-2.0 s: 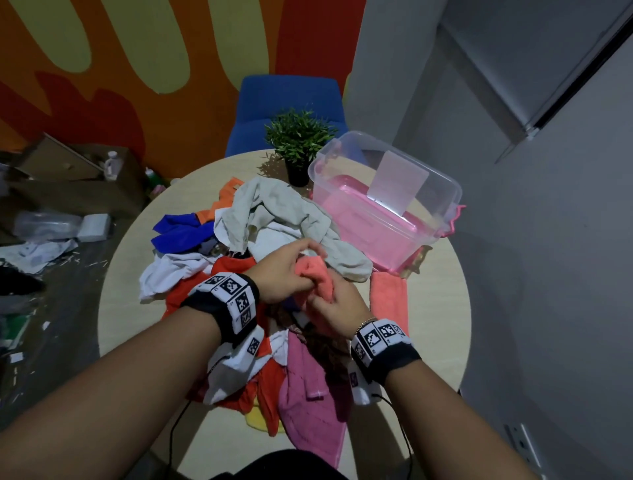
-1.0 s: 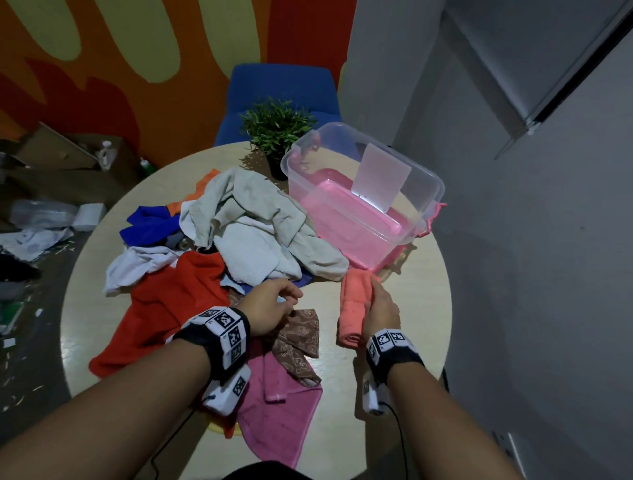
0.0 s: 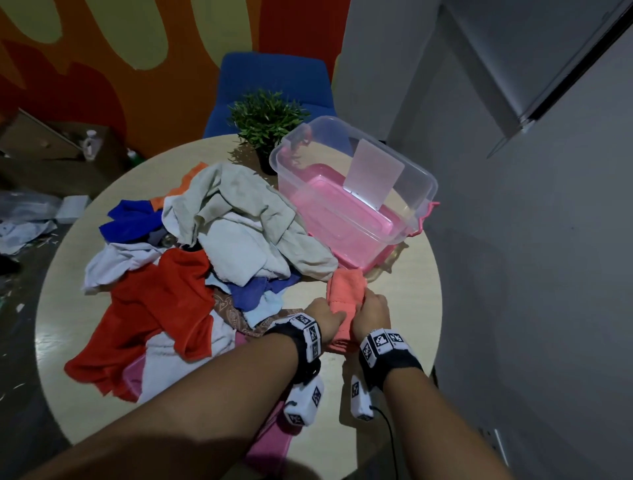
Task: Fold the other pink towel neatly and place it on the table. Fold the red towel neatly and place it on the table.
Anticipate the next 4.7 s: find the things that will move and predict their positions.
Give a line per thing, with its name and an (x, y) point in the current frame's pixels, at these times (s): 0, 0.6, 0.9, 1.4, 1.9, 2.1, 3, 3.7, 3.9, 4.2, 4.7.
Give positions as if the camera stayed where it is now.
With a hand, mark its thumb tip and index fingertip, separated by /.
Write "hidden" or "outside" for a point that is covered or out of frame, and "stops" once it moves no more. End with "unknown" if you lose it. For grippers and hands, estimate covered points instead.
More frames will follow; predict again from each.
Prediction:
red towel: (163, 297) (163, 297) (163, 297) (163, 297) (147, 292) (151, 295) (201, 251) (191, 245) (183, 275) (188, 278) (176, 248)
left hand: (343, 314)/(335, 315) (346, 320)/(328, 299) (353, 337)/(340, 307) (325, 328)/(332, 318) (220, 314)/(212, 305) (193, 326)/(187, 318) (133, 193)/(163, 186) (188, 171)/(171, 151) (214, 201)/(214, 183) (231, 227)/(232, 187) (114, 128)/(127, 121)
right hand: (364, 307)/(358, 296) (362, 306)/(365, 285) (353, 311)/(359, 280) (331, 311)/(344, 280) (278, 312)/(280, 304) (235, 328)/(236, 319) (264, 218)/(241, 202) (262, 196)/(234, 188) (231, 206)/(212, 181) (220, 196)/(228, 202) (253, 231)/(271, 232)

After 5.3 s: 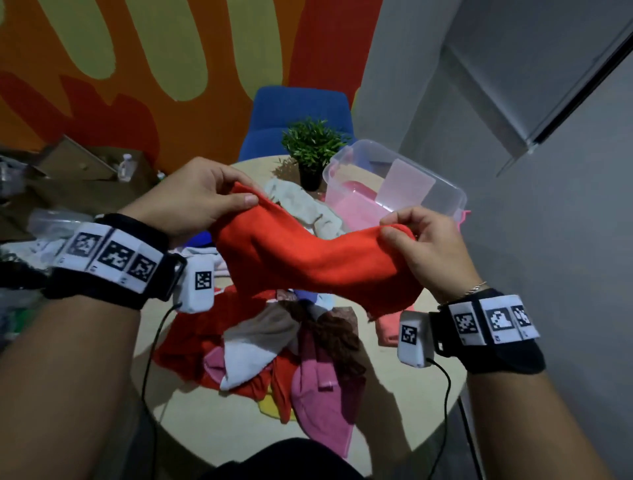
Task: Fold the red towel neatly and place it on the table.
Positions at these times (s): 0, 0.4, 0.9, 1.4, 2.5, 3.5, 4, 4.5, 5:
red towel: (315, 259) (297, 281) (287, 318) (285, 325) (309, 276) (326, 211) (318, 191) (300, 306) (293, 315)
left hand: (256, 203)/(266, 201) (241, 180)/(247, 180) (227, 330)/(231, 324) (231, 288)/(215, 301) (326, 230)/(316, 207) (300, 158)/(305, 136) (292, 122)/(297, 119) (280, 317)/(288, 322) (282, 316)/(283, 316)
right hand: (382, 229)/(381, 228) (363, 217)/(377, 224) (358, 337)/(353, 334) (346, 317)/(353, 317) (312, 246)/(317, 207) (379, 169)/(380, 148) (380, 151)/(371, 146) (339, 323)/(340, 334) (337, 307)/(326, 306)

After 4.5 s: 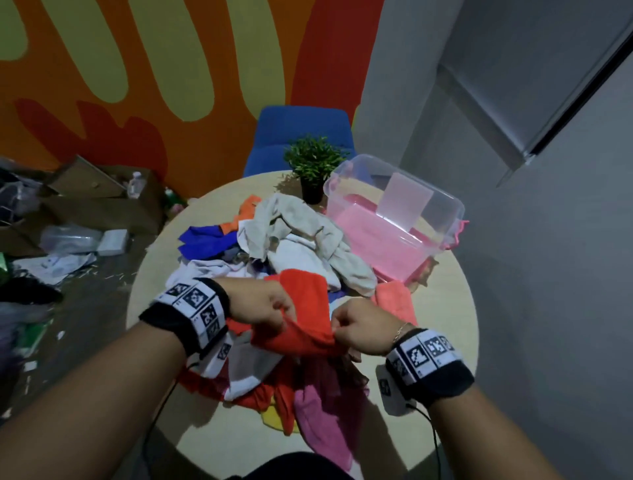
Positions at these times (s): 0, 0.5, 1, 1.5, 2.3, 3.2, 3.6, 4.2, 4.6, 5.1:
red towel: (302, 315) (295, 311) (294, 206) (292, 207) (307, 212) (298, 305) (304, 303) (303, 318) (302, 316) (311, 301)
left hand: (282, 326)/(290, 331) (284, 325)/(285, 325) (284, 172)/(305, 162) (297, 170)/(292, 162) (287, 214)/(280, 214) (276, 287)/(270, 285) (294, 355)/(299, 338) (296, 325)/(295, 322) (293, 313)/(287, 301) (305, 315)/(315, 304)
right hand: (340, 331)/(341, 342) (338, 315)/(326, 314) (365, 169)/(366, 164) (370, 176)/(371, 168) (373, 222)/(359, 221) (329, 282)/(328, 274) (317, 356)/(316, 333) (324, 340)/(319, 326) (324, 318)/(321, 309) (307, 328)/(311, 314)

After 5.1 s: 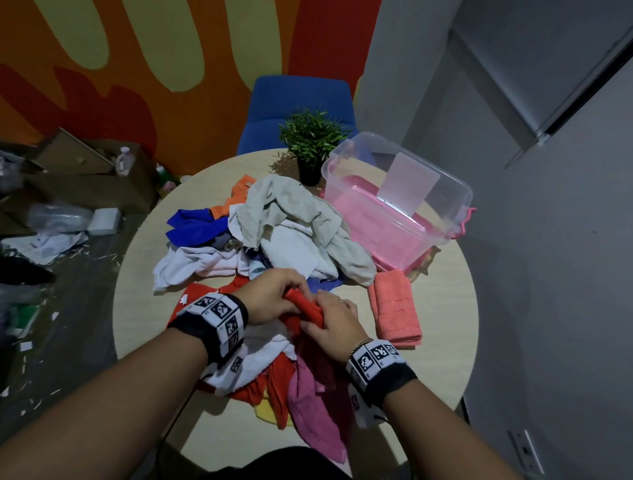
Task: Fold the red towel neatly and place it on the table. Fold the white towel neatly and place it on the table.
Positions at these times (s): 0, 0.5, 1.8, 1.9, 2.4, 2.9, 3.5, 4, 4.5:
red towel: (304, 308) (436, 285) (470, 295) (470, 296) (449, 360) stops
white towel: (259, 351) (259, 351) (259, 351) (259, 351) (272, 340) (266, 312) (281, 280) (330, 228) (341, 218)
left hand: (300, 309)/(310, 298) (365, 268)/(357, 255) (391, 308)/(382, 296) (378, 298)/(381, 291) (262, 344)/(264, 325) (273, 255)/(268, 263) (274, 223)/(298, 212) (262, 167)/(278, 176) (320, 221)/(318, 229)
right hand: (301, 322)/(307, 307) (369, 302)/(366, 275) (432, 316)/(431, 288) (438, 305)/(437, 284) (312, 336)/(305, 336) (293, 286)/(294, 290) (317, 270)/(311, 240) (395, 193)/(379, 198) (409, 158)/(394, 132)

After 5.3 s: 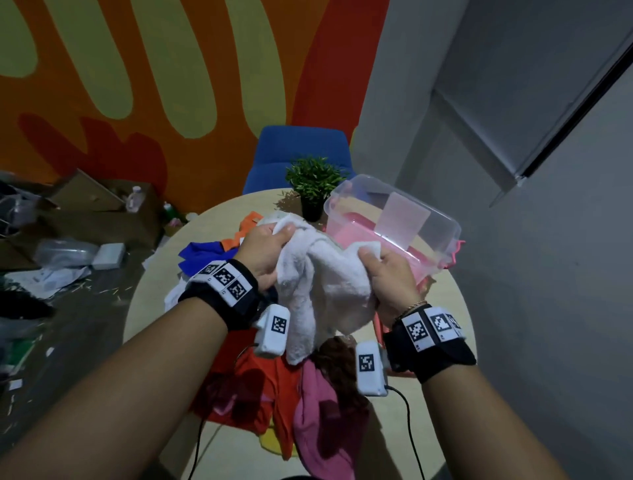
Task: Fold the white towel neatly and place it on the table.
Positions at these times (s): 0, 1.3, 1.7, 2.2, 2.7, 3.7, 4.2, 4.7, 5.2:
white towel: (318, 282) (327, 275) (335, 240) (343, 234) (336, 239) (313, 272) (293, 336) (293, 345) (299, 322)
left hand: (292, 228)/(302, 231) (283, 200)/(277, 220) (275, 209)/(276, 200) (261, 180)/(266, 168) (267, 203)/(270, 189) (239, 200)/(245, 202) (240, 315)/(242, 314) (245, 339)/(239, 333) (283, 298)/(283, 297)
right hand: (360, 251)/(350, 256) (396, 224)/(405, 231) (415, 214)/(417, 187) (435, 185)/(435, 171) (430, 208)/(433, 189) (410, 227)/(401, 223) (363, 335)/(362, 336) (355, 376)/(350, 380) (304, 326)/(310, 289)

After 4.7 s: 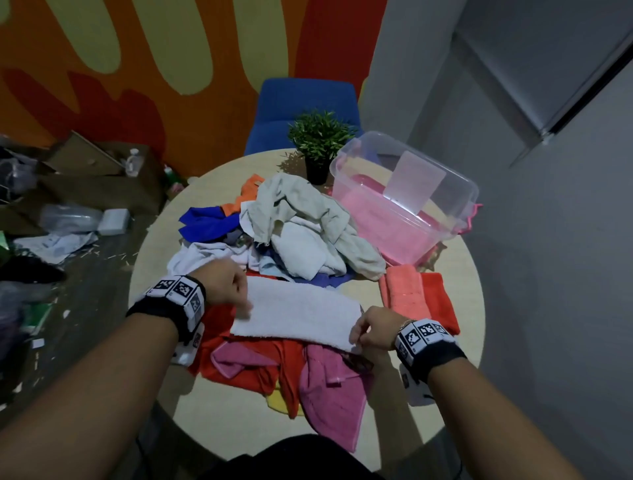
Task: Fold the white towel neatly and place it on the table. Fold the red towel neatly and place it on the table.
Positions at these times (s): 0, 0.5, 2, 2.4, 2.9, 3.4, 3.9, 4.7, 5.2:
white towel: (299, 312) (305, 289) (306, 318) (304, 320) (397, 304) (382, 317) (365, 302) (381, 299) (381, 299)
red towel: (228, 341) (228, 341) (228, 341) (228, 341) (228, 341) (228, 341) (228, 341) (216, 292) (215, 307)
magenta cloth: (333, 393) (333, 393) (333, 393) (333, 393) (343, 383) (324, 349) (317, 347) (311, 355) (311, 355)
brown patterned cloth: (358, 362) hidden hidden hidden (358, 330) (333, 302) (328, 299) (320, 291) (320, 291)
left hand: (250, 305)/(243, 299) (287, 264)/(287, 263) (284, 294)/(281, 296) (292, 306)/(293, 294) (358, 353)/(358, 321) (301, 337)/(321, 320) (299, 327)/(316, 314) (238, 282)/(241, 256) (222, 289)/(221, 284)
right hand: (361, 341)/(356, 345) (310, 293)/(316, 255) (328, 304)/(326, 300) (309, 319)/(323, 311) (406, 297)/(403, 277) (390, 314)/(388, 300) (361, 325)/(359, 299) (325, 312)/(325, 311) (288, 300)/(286, 297)

